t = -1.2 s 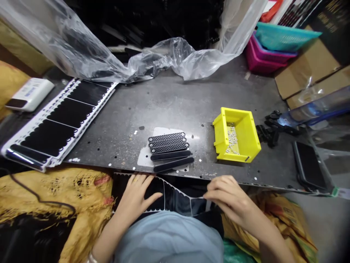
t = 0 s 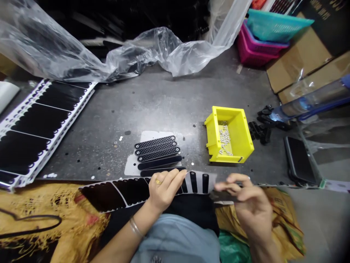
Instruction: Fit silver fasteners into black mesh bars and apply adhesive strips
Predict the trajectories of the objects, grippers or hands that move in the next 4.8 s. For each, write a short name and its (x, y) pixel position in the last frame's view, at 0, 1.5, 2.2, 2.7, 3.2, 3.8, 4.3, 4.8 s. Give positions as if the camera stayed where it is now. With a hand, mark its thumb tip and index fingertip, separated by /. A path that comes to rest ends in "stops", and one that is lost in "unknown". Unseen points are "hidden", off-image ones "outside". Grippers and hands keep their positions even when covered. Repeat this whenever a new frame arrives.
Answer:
backing sheet of black adhesive strips: (145, 190) (146, 188) (138, 191) (150, 190) (150, 190) (150, 190) (133, 190) (134, 194)
black adhesive strip: (221, 195) (155, 157) stops
black adhesive strip: hidden hidden hidden (171, 152) (147, 155) (157, 152) (154, 151) (154, 151)
left hand: (182, 175)/(186, 171) (136, 158)/(135, 164) (177, 181)/(181, 186) (160, 176)/(162, 166) (133, 154)/(135, 158) (135, 152)/(134, 158) (176, 191)/(178, 184) (169, 181)/(173, 182)
right hand: (231, 207)/(232, 199) (173, 152)/(168, 151) (193, 190)/(187, 185) (173, 157)/(163, 145) (142, 156)/(140, 156) (168, 146)/(164, 147) (199, 185)/(194, 184) (201, 210)/(200, 203)

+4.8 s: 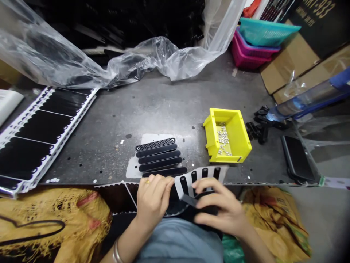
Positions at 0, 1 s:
backing sheet of black adhesive strips: (137, 196) (146, 187)
black adhesive strip: (190, 200) (141, 149)
left hand: (171, 182)/(175, 183) (135, 148)/(139, 151)
right hand: (203, 209)/(202, 202) (145, 152)/(143, 151)

